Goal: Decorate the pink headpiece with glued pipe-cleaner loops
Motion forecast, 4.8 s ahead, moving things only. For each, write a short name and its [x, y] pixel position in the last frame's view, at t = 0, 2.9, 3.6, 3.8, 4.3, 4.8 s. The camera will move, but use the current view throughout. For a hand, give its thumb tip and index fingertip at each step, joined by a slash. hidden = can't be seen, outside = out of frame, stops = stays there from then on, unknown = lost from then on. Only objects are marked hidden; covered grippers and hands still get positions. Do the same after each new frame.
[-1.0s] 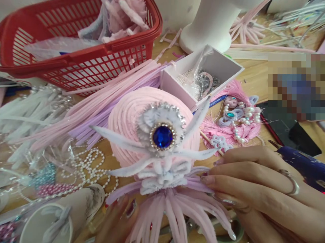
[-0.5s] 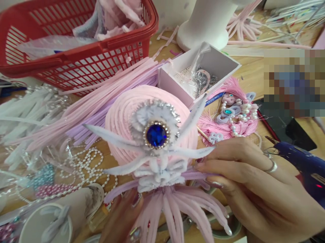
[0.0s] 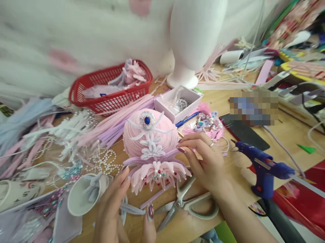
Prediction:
pink pipe-cleaner headpiece with blue gem: [152, 148] [156, 146] [151, 154] [151, 157] [153, 165] [154, 165]
left hand: [144, 198]/[127, 172] [144, 201]/[135, 183] [128, 204]/[122, 195] [125, 201]/[120, 194] [141, 194]/[131, 177] [85, 134]/[107, 106]
right hand: [184, 146]/[177, 150] [203, 150]/[191, 144] [180, 143]/[183, 149] [180, 144]/[180, 149] [177, 148]/[178, 154] [176, 150]/[178, 155]

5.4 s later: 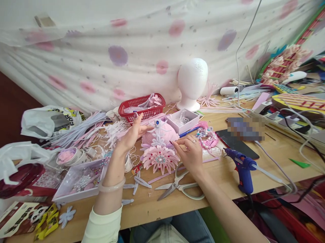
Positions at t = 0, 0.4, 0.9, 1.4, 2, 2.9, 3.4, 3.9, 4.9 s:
left hand: [136, 113]/[140, 115] [138, 114]/[141, 115] [141, 116]/[143, 115] [132, 148]/[135, 142] [135, 181]/[140, 173] [144, 184]/[149, 176] [146, 184]/[152, 178] [127, 166]/[133, 158] [144, 144]/[147, 146]
right hand: [173, 140]/[176, 147] [174, 139]/[176, 147] [185, 136]/[179, 139] [181, 140]/[180, 144] [177, 140]/[177, 144] [178, 138]/[181, 130] [190, 137]/[183, 130] [184, 140]/[186, 148] [178, 146]/[173, 138]

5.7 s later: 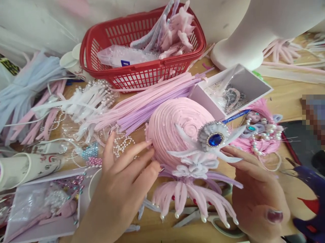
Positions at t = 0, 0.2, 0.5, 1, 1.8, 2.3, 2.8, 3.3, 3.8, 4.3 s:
left hand: [148, 171]/[158, 172] [147, 170]/[158, 172] [138, 168]/[149, 153] [139, 181]/[150, 174] [164, 171]/[167, 167] [164, 170]/[168, 169] [164, 170]/[166, 169] [119, 184]/[144, 172] [157, 199]/[161, 155] [176, 224]/[166, 153]
right hand: [272, 212]/[233, 164] [259, 203]/[229, 163] [258, 195]/[227, 167] [265, 180]/[260, 182] [239, 188]/[237, 159] [240, 189]/[232, 159] [236, 187]/[227, 157] [226, 182]/[231, 162] [213, 176]/[221, 171] [204, 171]/[212, 170]

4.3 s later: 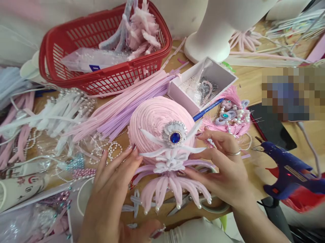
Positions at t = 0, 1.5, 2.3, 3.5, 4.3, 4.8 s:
pink pipe-cleaner headpiece with blue gem: [165, 147] [165, 153] [166, 155] [166, 148] stops
left hand: [157, 215]/[142, 154] [115, 183]/[128, 166] [134, 176]/[135, 168] [134, 170]/[139, 164] [137, 161]/[144, 158] [136, 162]/[144, 158]
right hand: [184, 163]/[190, 160] [248, 170]/[208, 156] [246, 194]/[194, 159] [210, 169]/[195, 154] [216, 172]/[194, 156] [217, 173]/[193, 155]

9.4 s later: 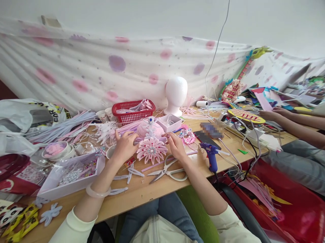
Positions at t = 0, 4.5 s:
left hand: [137, 143]/[140, 140] [146, 142]/[150, 143]

